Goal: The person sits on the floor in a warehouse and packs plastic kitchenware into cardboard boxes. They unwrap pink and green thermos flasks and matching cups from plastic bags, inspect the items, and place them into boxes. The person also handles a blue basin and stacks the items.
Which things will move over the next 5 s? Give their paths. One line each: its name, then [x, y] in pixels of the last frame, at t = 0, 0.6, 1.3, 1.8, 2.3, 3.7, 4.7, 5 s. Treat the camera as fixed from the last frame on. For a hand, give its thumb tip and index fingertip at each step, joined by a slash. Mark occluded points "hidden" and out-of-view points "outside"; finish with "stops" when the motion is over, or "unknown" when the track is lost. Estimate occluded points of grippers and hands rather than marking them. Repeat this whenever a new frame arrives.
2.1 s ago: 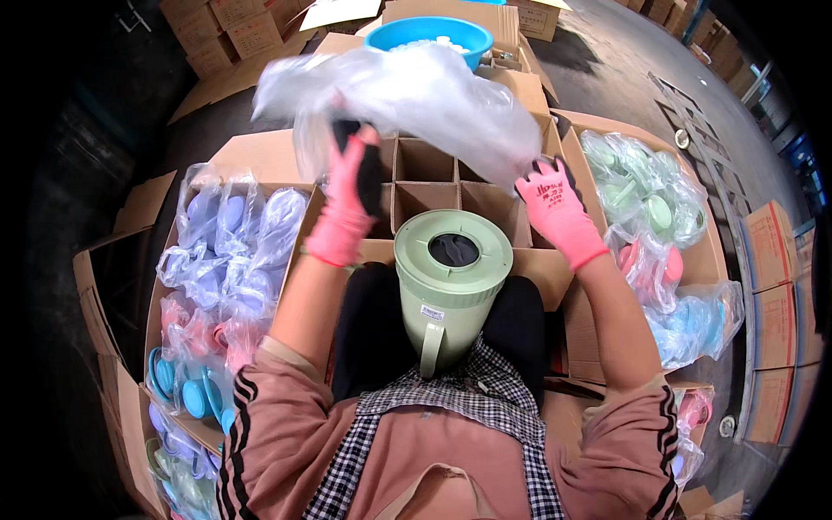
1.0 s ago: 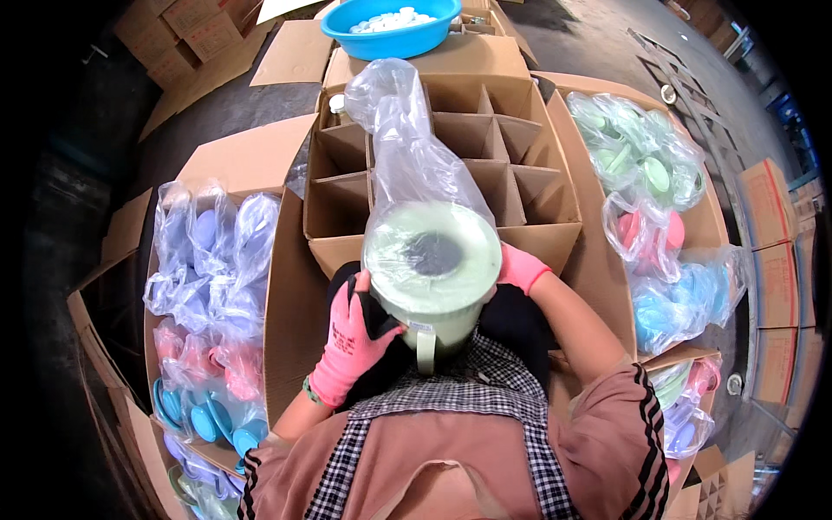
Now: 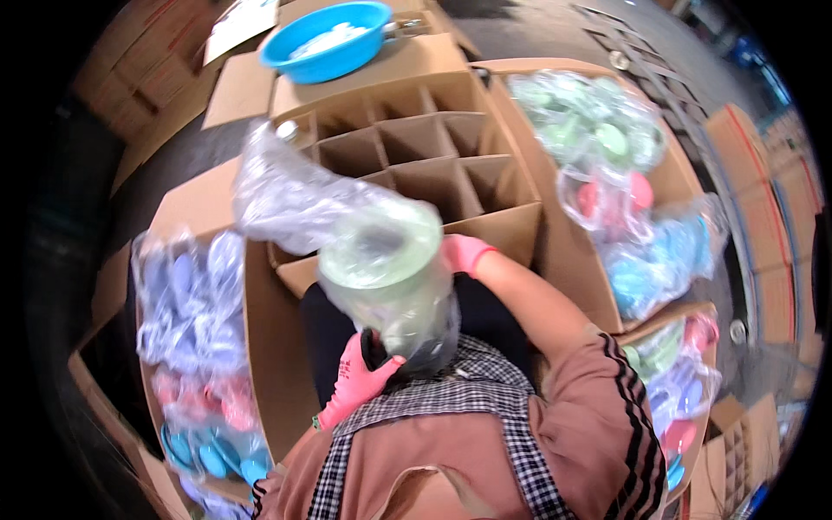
green thermos flask: [394, 286] [346, 246] [358, 359] [310, 298] [344, 289] [367, 275] [416, 260] [510, 219]
clear plastic bag: [351, 240] [333, 215] [433, 260] [438, 207] [376, 292] [371, 291] [406, 268] [486, 244]
pink thermos flask: hidden hidden hidden hidden hidden [675, 322] [714, 380] [702, 447]
clear plastic bag: hidden hidden hidden hidden hidden [681, 317] [720, 383] [701, 442]
round pink thermos base: hidden hidden hidden hidden hidden hidden [683, 325] [729, 384]
left hand: [398, 356]/[380, 336] [264, 279]/[273, 269] [376, 356]/[365, 346] [302, 409]/[304, 407] [280, 332]/[303, 318] [309, 184]/[316, 175] [337, 187]/[349, 175] [393, 97]/[417, 79]
right hand: [429, 267]/[426, 262] [423, 343]/[418, 333] [480, 307]/[431, 263] [460, 202]/[442, 156] [418, 371]/[421, 329] [648, 339]/[645, 343] [703, 426]/[701, 423] [667, 476]/[666, 475]

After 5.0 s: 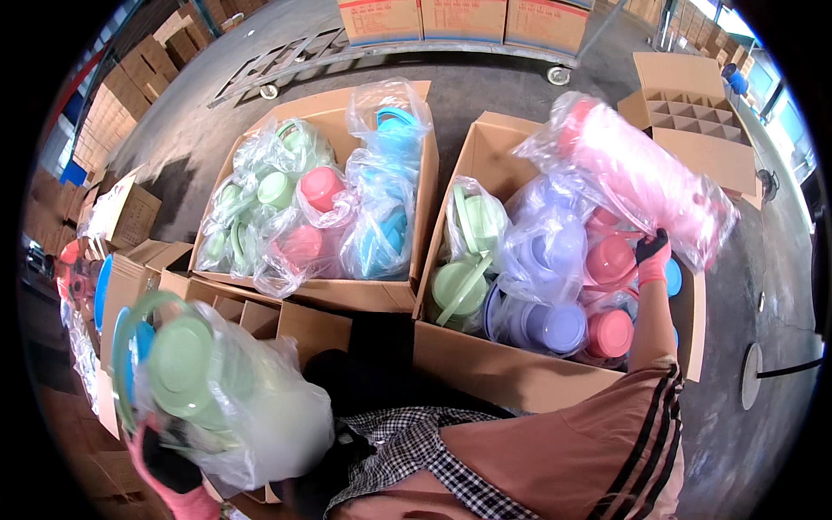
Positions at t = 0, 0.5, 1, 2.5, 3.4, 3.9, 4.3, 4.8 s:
green thermos flask: [227, 396] [418, 56] [441, 117] [401, 98] [502, 166] [496, 170] stops
clear plastic bag: [254, 406] [421, 67] [439, 110] [404, 97] [510, 177] [496, 179] stops
pink thermos flask: [637, 175] [634, 211] [640, 220] [646, 210] stops
clear plastic bag: [630, 175] [638, 211] [643, 222] [649, 211] stops
round pink thermos base: [576, 123] [576, 141] [599, 147] [595, 155] stops
right hand: [650, 230]/[649, 231] [647, 258]/[639, 262] [649, 272]/[641, 269] [563, 200]/[572, 200] [553, 210]/[566, 205] [543, 226]/[557, 214] [572, 242]/[590, 226] [693, 293]/[710, 314]

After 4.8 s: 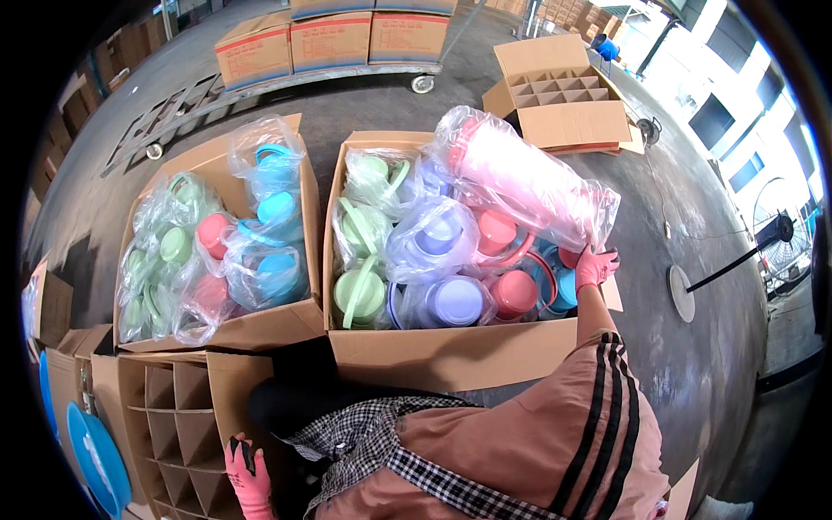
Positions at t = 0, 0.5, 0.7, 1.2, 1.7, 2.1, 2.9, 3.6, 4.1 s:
pink thermos flask: [523, 179] [523, 179] [523, 179] [523, 179] [523, 179] [529, 179] [451, 180] outside outside
clear plastic bag: [526, 179] [526, 179] [526, 179] [526, 179] [526, 179] [536, 180] [451, 186] outside outside
pink plastic cup: [572, 256] [572, 258] [572, 258] [574, 287] [345, 423] [328, 427] [323, 425] outside outside
round pink thermos base: [462, 143] [462, 143] [462, 143] [462, 143] [462, 143] [476, 144] [368, 146] outside outside
left hand: [256, 455]/[245, 442] [258, 464]/[247, 456] [259, 458]/[249, 449] [262, 453]/[252, 446] [317, 439]/[307, 409] [295, 455]/[301, 430] [294, 435]/[300, 420] outside [292, 519]/[280, 510]
right hand: [590, 239]/[614, 252] [579, 250]/[593, 243] [579, 248]/[592, 232] [585, 286]/[581, 286] [348, 394]/[349, 387] [513, 217]/[526, 199] [493, 140]/[497, 118] [220, 514]/[211, 499] [234, 499]/[228, 490]

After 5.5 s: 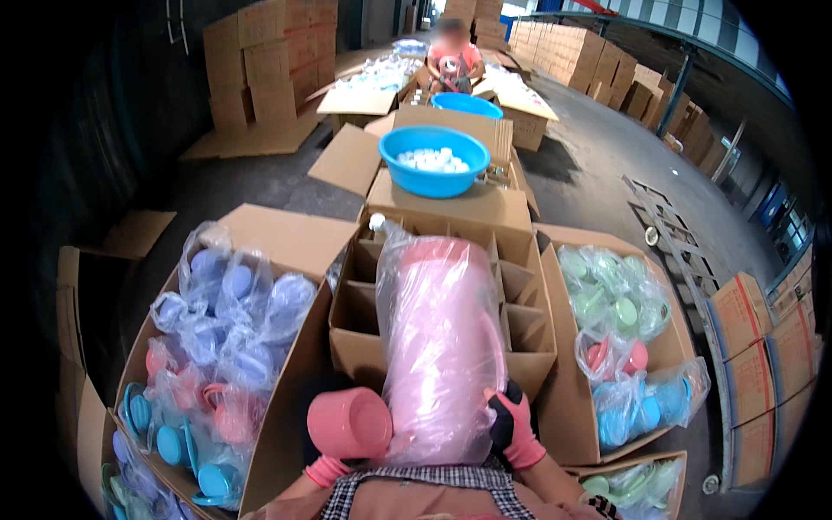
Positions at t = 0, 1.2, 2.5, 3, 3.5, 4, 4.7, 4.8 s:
pink thermos flask: [442, 348] [404, 349] [342, 395] [335, 411] [383, 352] [483, 307] [496, 286] [478, 297]
clear plastic bag: [439, 344] [384, 328] [242, 353] [210, 381] [228, 343] [347, 288] [370, 329] [368, 330]
pink plastic cup: [350, 422] [311, 358] [93, 343] [87, 378] [111, 363] [244, 365] [298, 424] [294, 418]
round pink thermos base: [442, 255] [377, 270] [268, 353] [244, 396] [322, 308] [516, 233] [555, 208] [523, 217]
left hand: [376, 424]/[376, 409] [297, 352]/[304, 330] [104, 355]/[107, 335] [94, 393]/[93, 386] [109, 382]/[117, 376] [221, 368]/[227, 365] [303, 450]/[302, 436] [304, 441]/[302, 427]
right hand: [488, 392]/[486, 385] [455, 427]/[469, 394] [411, 447]/[414, 398] [408, 423]/[410, 401] [454, 379]/[465, 366] [515, 367]/[510, 374] [507, 385]/[517, 374] [495, 397]/[505, 384]

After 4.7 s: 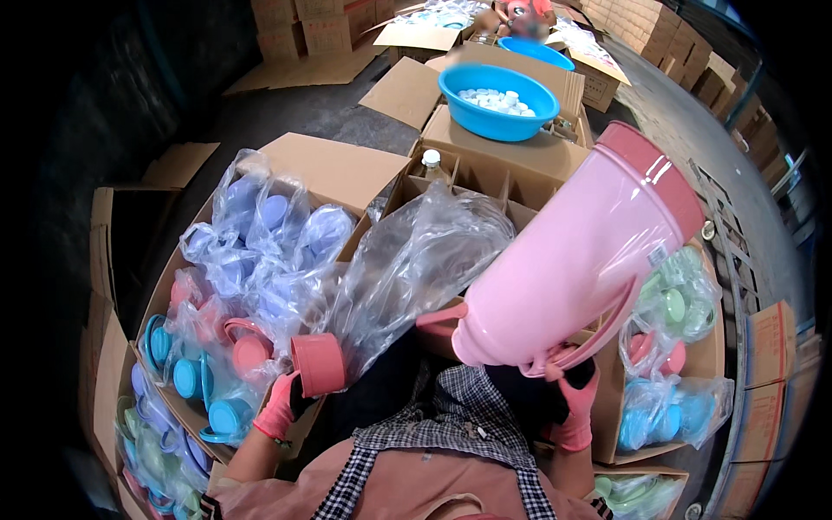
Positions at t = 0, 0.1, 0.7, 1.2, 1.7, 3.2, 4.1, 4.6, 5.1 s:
pink thermos flask: [572, 260] [556, 264] [486, 302] [515, 310] [448, 338] [470, 335] [459, 346] [464, 342] [473, 346]
clear plastic bag: [410, 273] [408, 273] [384, 289] [388, 272] [392, 270] [326, 224] [333, 215] stops
pink plastic cup: [318, 364] [315, 359] [323, 365] [298, 331] [311, 347] [262, 289] [268, 278] stops
round pink thermos base: [653, 175] [619, 175] [504, 226] [556, 249] [449, 277] [448, 277] [469, 275] [479, 277] [488, 267]
left hand: [319, 393]/[321, 378] [322, 385]/[322, 370] [301, 366]/[308, 371] [298, 354]/[298, 337] [305, 372]/[304, 355] [233, 292]/[231, 298] [446, 263]/[444, 244] [442, 268]/[439, 248] [443, 308]/[449, 256]
right hand: [546, 365]/[560, 355] [531, 375]/[545, 363] [459, 400]/[468, 383] [466, 422]/[481, 401] [428, 424]/[435, 411] [433, 397]/[431, 371] [510, 283]/[519, 268] [533, 263]/[521, 264] [599, 263]/[564, 212]

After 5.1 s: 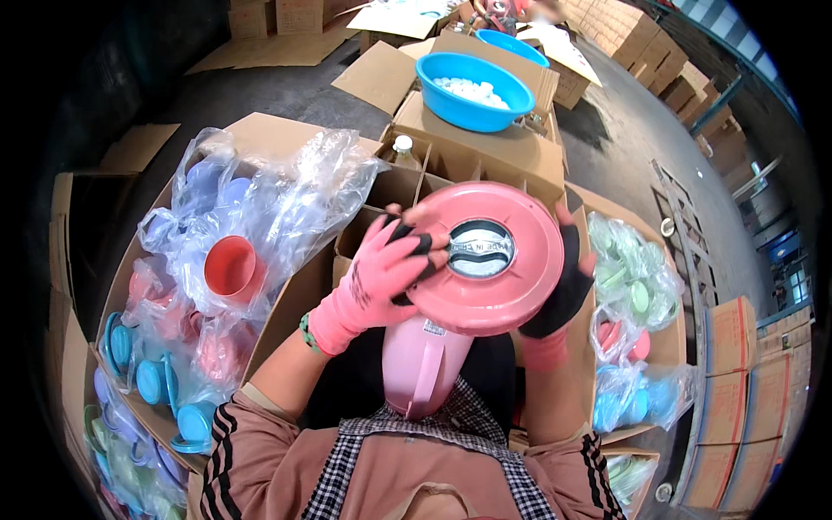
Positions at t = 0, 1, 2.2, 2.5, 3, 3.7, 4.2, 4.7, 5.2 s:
round pink thermos base: [482, 256] [402, 192] [410, 201] [411, 187] [322, 205] [343, 236] [351, 276] [391, 185] [427, 200]
silver glass thermos liner: [403, 155] [403, 155] [394, 155] [440, 119] [427, 148] [442, 231] [439, 306] [455, 296] [487, 278]
left hand: [433, 298]/[445, 244] [393, 201]/[394, 197] [383, 219]/[385, 212] [372, 197]/[389, 186] [371, 175]/[393, 171] [371, 223]/[396, 230] [388, 259]/[416, 265] [342, 206]/[349, 192] [369, 219]/[377, 202]
right hand: [592, 255]/[555, 204] [436, 124]/[449, 136] [404, 152]/[408, 138] [488, 102]/[497, 102] [494, 245]/[504, 208] [468, 244]/[479, 205] [452, 326]/[435, 292] [476, 359]/[469, 334] [425, 433]/[394, 389]

